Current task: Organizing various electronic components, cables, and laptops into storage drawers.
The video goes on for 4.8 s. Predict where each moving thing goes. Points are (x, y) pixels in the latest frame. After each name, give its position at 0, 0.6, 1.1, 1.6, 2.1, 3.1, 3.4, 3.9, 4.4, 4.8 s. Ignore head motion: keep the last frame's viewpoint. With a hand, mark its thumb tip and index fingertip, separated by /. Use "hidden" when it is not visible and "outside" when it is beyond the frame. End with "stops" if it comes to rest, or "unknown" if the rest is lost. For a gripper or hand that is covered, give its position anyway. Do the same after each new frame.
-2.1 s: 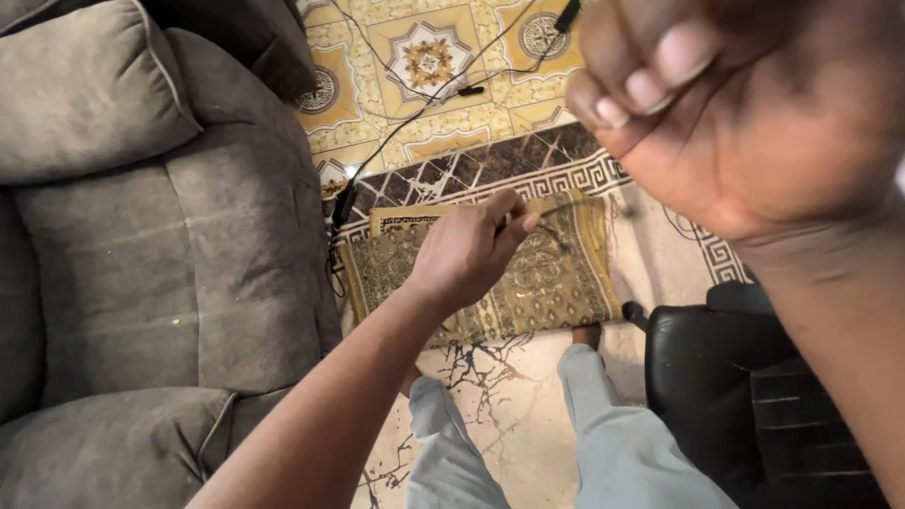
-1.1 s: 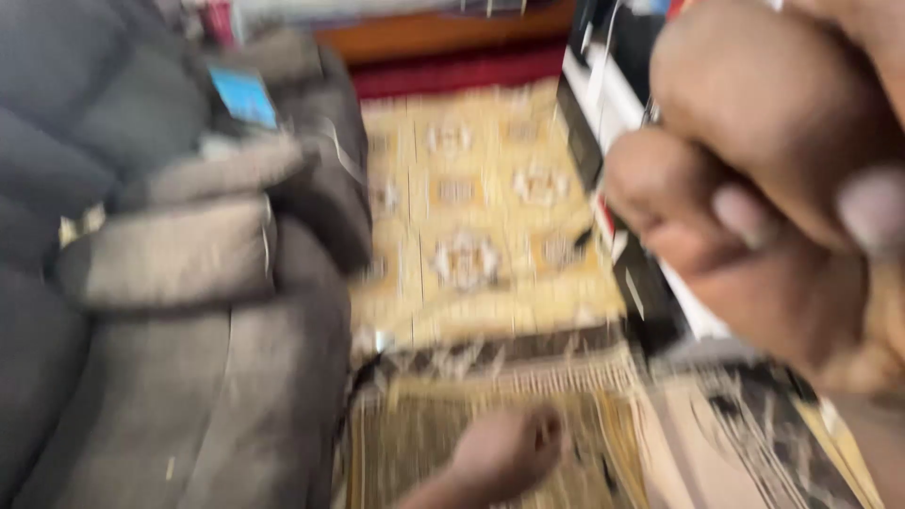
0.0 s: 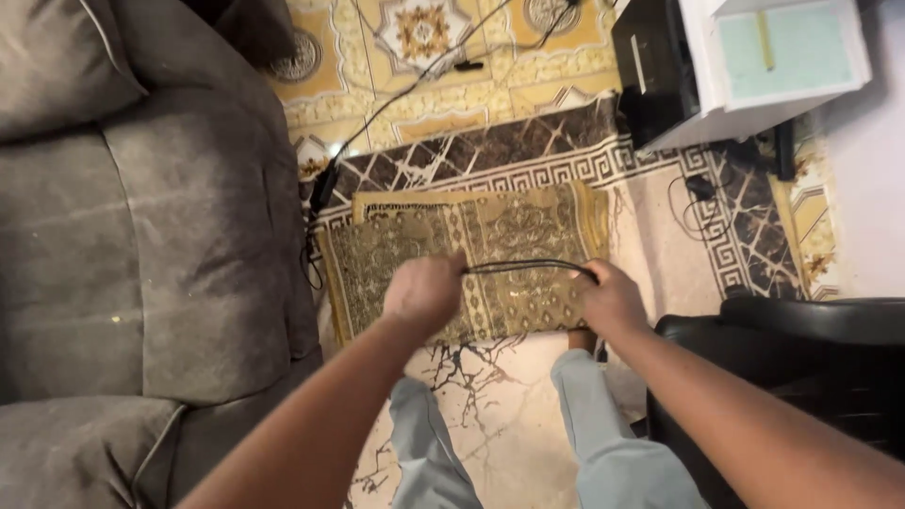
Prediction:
black cable: (523, 264) (567, 227) (593, 223) (583, 226) (460, 108) outside outside outside outside outside
left hand: (461, 273)/(459, 276) (558, 256)/(546, 244) (571, 244)/(563, 228) (570, 257)/(554, 230) (440, 139)/(437, 136) outside/(423, 18) outside outside outside outside
right hand: (573, 272)/(578, 272) (555, 238)/(525, 247) (587, 233)/(566, 243) (559, 226)/(541, 238) outside/(455, 26) outside outside outside outside outside

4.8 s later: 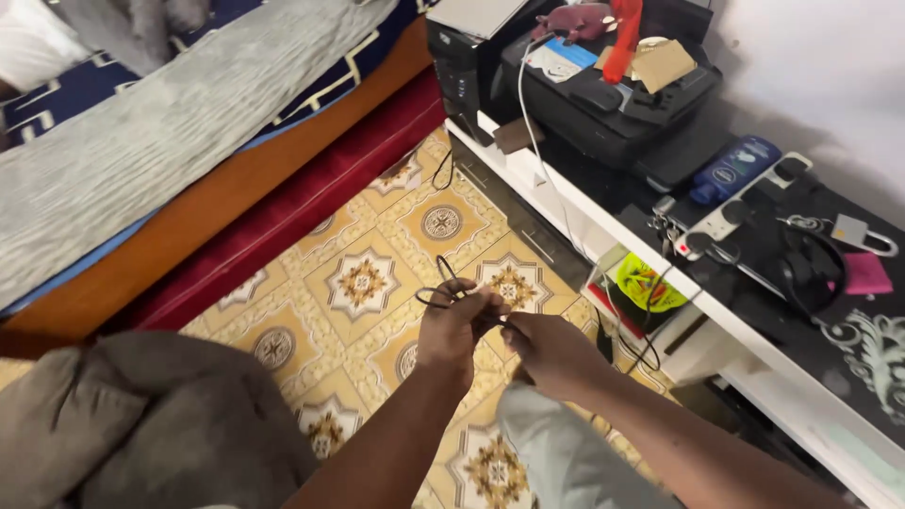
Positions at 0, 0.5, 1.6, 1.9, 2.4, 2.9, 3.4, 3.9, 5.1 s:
black cable: (455, 294) (466, 196) (477, 230) (499, 246) (498, 255) (507, 258) (510, 267) hidden hidden
white drawer with black front: (549, 243) (549, 243) (549, 243) (549, 243) (532, 251) (512, 260) (514, 262) (536, 237) (517, 155)
left hand: (477, 291)/(476, 285) (476, 190)/(480, 194) (475, 212)/(468, 216) (497, 233)/(491, 234) (495, 246)/(491, 247) (482, 237)/(475, 231) (477, 263)/(478, 261) (505, 230)/(510, 219) (492, 176)/(492, 182)
right hand: (506, 333)/(513, 339) (481, 216)/(492, 222) (479, 242)/(483, 250) (508, 258)/(513, 260) (502, 270)/(506, 275) (508, 258)/(526, 260) (513, 287)/(514, 293) (539, 262)/(549, 260) (500, 183)/(490, 183)

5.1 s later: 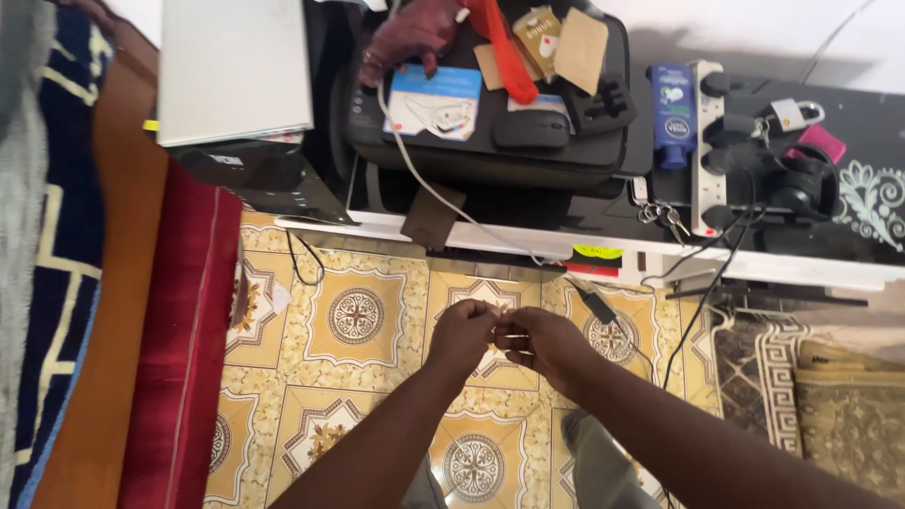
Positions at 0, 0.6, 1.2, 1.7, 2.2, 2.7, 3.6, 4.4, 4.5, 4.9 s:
brown paper envelope: (581, 49) (581, 49) (581, 49) (557, 68) (536, 88) (476, 110) (455, 91) (447, 73) (449, 75) (435, 103)
gold Bonus packet: (539, 40) (539, 40) (539, 40) (539, 40) (539, 40) (539, 40) (543, 2) (467, 10) (467, 14) (452, 48)
left hand: (495, 313)/(497, 316) (473, 252)/(474, 254) (390, 126)/(402, 136) (499, 24)/(505, 38) outside outside outside outside outside (452, 15)/(436, 18)
right hand: (515, 315)/(501, 323) (493, 258)/(476, 272) (395, 134)/(378, 146) outside outside outside outside outside outside (532, 22)/outside

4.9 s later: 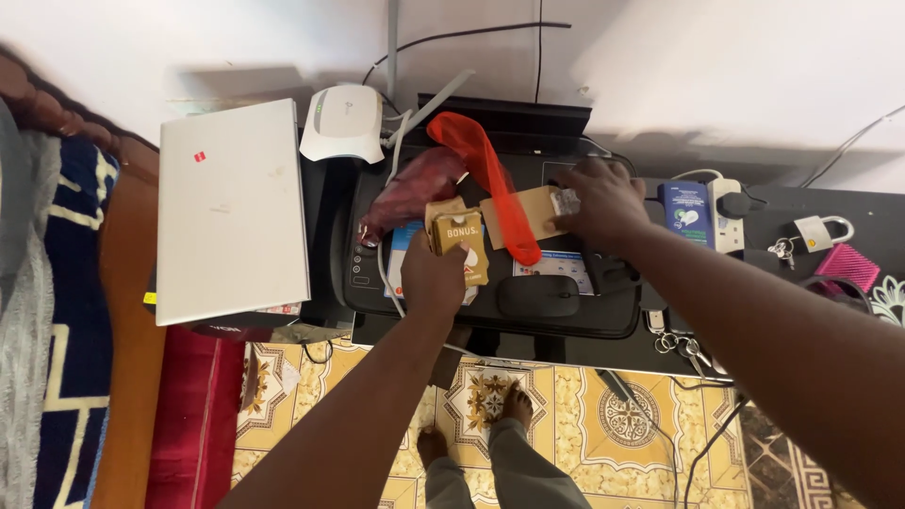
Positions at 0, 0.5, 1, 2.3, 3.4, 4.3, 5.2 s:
brown paper envelope: (443, 215) (453, 228) hidden hidden hidden hidden (477, 241)
brown paper envelope: (526, 215) (545, 202) (573, 184) (503, 284) (477, 309) (471, 269) (392, 232)
gold Bonus packet: (462, 246) (466, 256) (477, 248) hidden (495, 221) (524, 215) (441, 254)
silver pill blister pack: (564, 202) (569, 220) (575, 245) (560, 204) (532, 257) hidden hidden
left hand: (464, 244)/(446, 237) (465, 252)/(431, 244) (508, 258)/(468, 205) (505, 249)/(504, 258) (491, 244)/(503, 242) (464, 242)/(461, 227) (430, 241)/(435, 233)
right hand: (548, 226)/(557, 173) (559, 217)/(572, 197) (613, 171)/(633, 170) (570, 195)/(588, 171) (522, 228)/(528, 228) (510, 244)/(550, 213) (493, 241)/(492, 221)

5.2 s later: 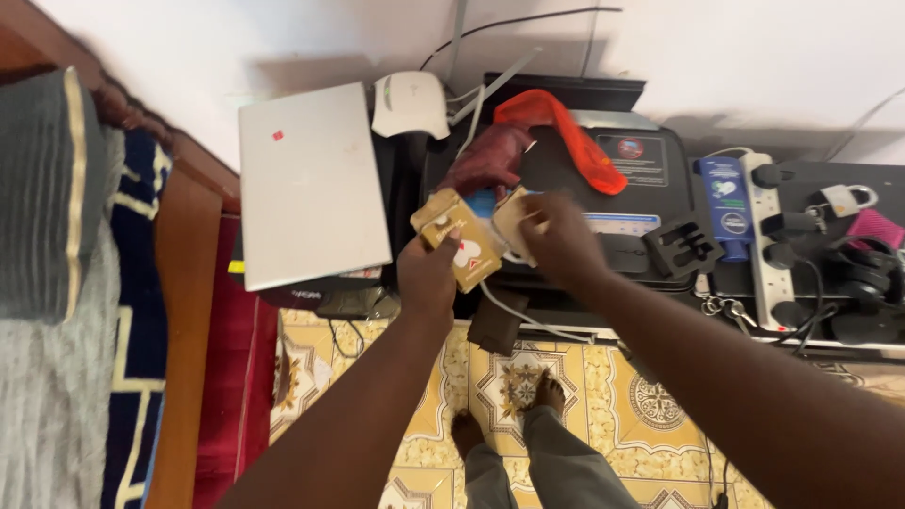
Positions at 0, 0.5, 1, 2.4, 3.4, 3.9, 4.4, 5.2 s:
brown paper envelope: (513, 219) (540, 197) (484, 212) (508, 241) (573, 331) (610, 390) (627, 381) (669, 283)
red-orange cloth strip: (566, 134) (566, 134) (566, 134) (561, 161) (633, 296) (677, 393) (726, 448) (755, 282)
left hand: (455, 230)/(457, 224) (453, 228)/(455, 216) (490, 217)/(483, 210) (506, 233)/(500, 209) (577, 327)/(582, 301) (617, 393)/(614, 347) (633, 381)/(627, 352) (682, 279)/(670, 257)
right hand: (516, 230)/(511, 213) (535, 209)/(551, 200) (489, 243)/(505, 238) (565, 195)/(582, 198) (610, 291)/(600, 278) (658, 361)/(668, 339) (635, 399)/(640, 389) (709, 257)/(715, 281)

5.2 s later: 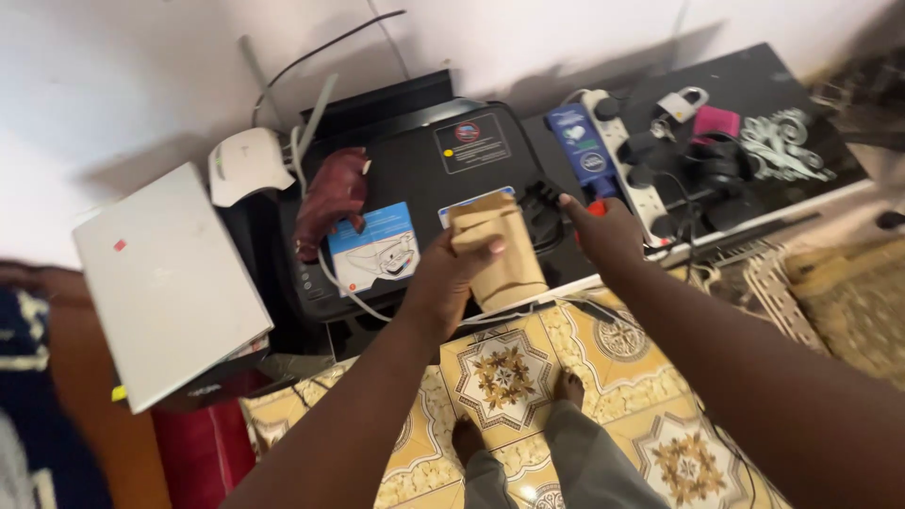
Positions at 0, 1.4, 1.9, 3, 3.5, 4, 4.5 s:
brown paper envelope: (498, 252) (495, 245) (574, 268) outside outside outside outside
red-orange cloth strip: (595, 211) (555, 214) (633, 319) outside outside outside outside
black computer mouse: (540, 226) (538, 215) (635, 249) hidden hidden hidden hidden
left hand: (499, 246)/(496, 224) (490, 236)/(478, 217) (575, 259)/(566, 228) outside outside outside outside
right hand: (561, 199)/(586, 217) (534, 242)/(552, 215) (637, 248)/(594, 251) outside outside outside outside

